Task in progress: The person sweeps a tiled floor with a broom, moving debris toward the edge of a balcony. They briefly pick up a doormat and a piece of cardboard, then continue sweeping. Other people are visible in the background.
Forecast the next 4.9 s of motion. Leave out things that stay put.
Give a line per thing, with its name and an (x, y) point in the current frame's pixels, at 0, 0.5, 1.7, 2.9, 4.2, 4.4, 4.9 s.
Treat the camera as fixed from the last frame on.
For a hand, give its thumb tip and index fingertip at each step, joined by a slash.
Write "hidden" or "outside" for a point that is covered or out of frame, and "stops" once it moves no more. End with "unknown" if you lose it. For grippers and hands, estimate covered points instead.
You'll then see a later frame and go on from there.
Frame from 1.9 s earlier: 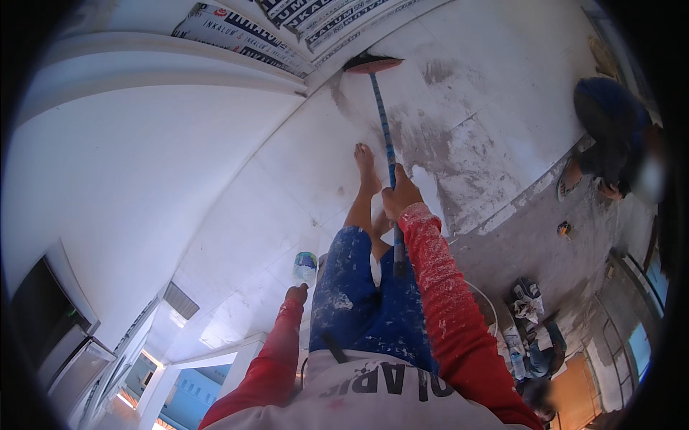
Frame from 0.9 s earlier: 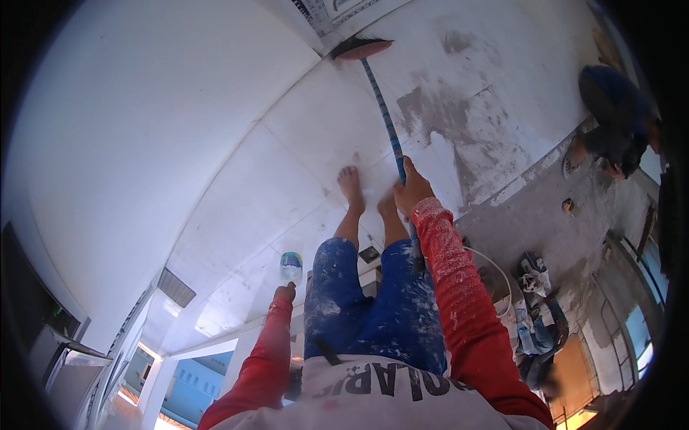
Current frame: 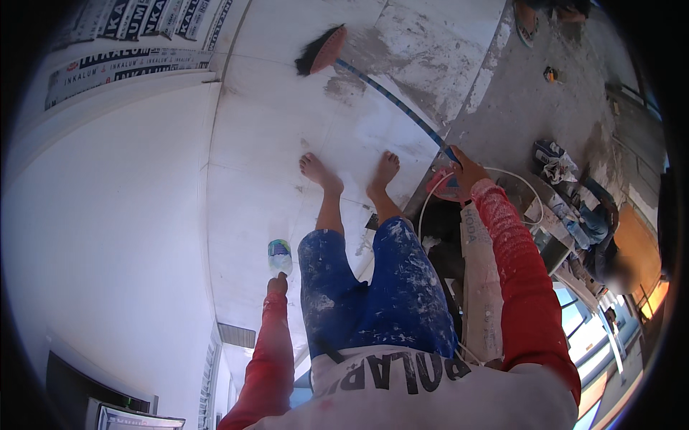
broom with pink head and blue handle: (388, 95) (440, 95) (296, 171) (288, 128) (378, 202) (367, 190) (417, 126)
clear plastic bottle with blue-green label: (280, 256) hidden hidden (277, 253) (251, 270) (241, 244) (282, 267)
right hand: (452, 163)/(453, 146) (507, 202)/(507, 181) (397, 192)/(387, 177) (382, 167)/(377, 152) (460, 265)/(457, 247) (426, 231)/(423, 216) (504, 241)/(506, 222)

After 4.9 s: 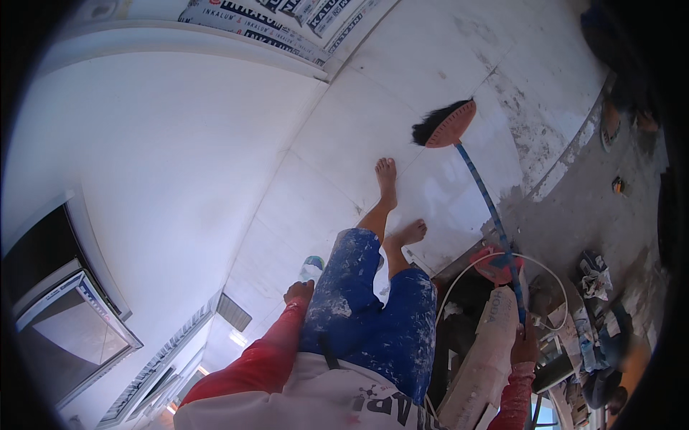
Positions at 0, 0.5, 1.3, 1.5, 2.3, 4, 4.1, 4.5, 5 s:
broom with pink head and blue handle: (484, 193) (463, 131) (495, 50) (529, 172) (523, 206) (552, 136) (554, 161) (570, 203) outside
clear plastic bottle with blue-green label: (311, 270) (299, 225) (303, 161) (310, 144) (359, 26) (339, 78) (336, 79) (379, 55) (399, 37)
left hand: (310, 281)/(303, 288) (293, 234)/(286, 247) (295, 174)/(283, 180) (303, 152)/(290, 159) (344, 28)/(338, 29) (328, 79)/(308, 86) (325, 77)/(305, 84) (377, 62)/(357, 68) (400, 40)/(382, 48)
right hand: (521, 328)/(529, 311) (514, 217)/(519, 205) (515, 119)/(516, 114) (541, 270)/(547, 257) (526, 303)/(529, 295) (568, 215)/(566, 212) (569, 247)/(568, 243) (580, 304)/(581, 297) (563, 35)/(560, 38)

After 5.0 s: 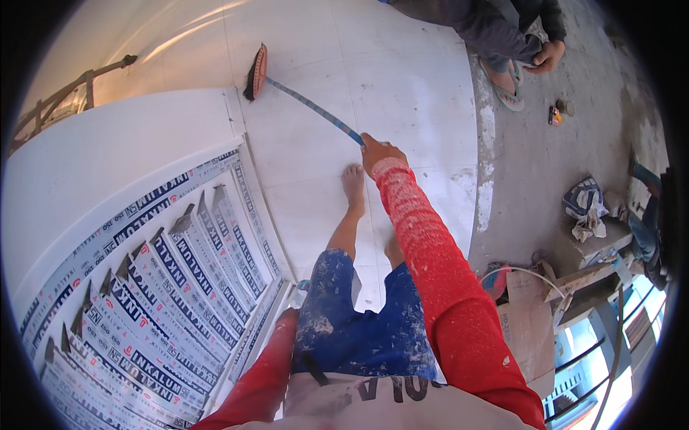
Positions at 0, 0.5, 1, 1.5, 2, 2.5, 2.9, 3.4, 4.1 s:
broom with pink head and blue handle: (309, 103) (495, 229) (395, 72) (504, 181) (502, 261) (470, 244) (486, 303) (447, 328) (329, 279)
clear plastic bottle with blue-green label: (299, 292) (275, 286) (259, 252) (263, 262) (280, 241) (274, 182) (262, 169) (285, 165) (384, 125)
left hand: (302, 307)/(301, 310) (279, 293)/(276, 298) (257, 264)/(247, 273) (259, 273)/(254, 274) (277, 253)/(265, 259) (266, 197)/(249, 197) (255, 181)/(235, 181) (274, 177)/(250, 170) (377, 126)/(359, 101)
right hand: (374, 156)/(375, 147) (514, 332)/(522, 321) (435, 144)/(437, 139) (513, 284)/(518, 271) (495, 339)/(502, 329) (469, 315)/(472, 307) (459, 373)/(467, 367) (402, 376)/(412, 373) (260, 329)/(265, 325)

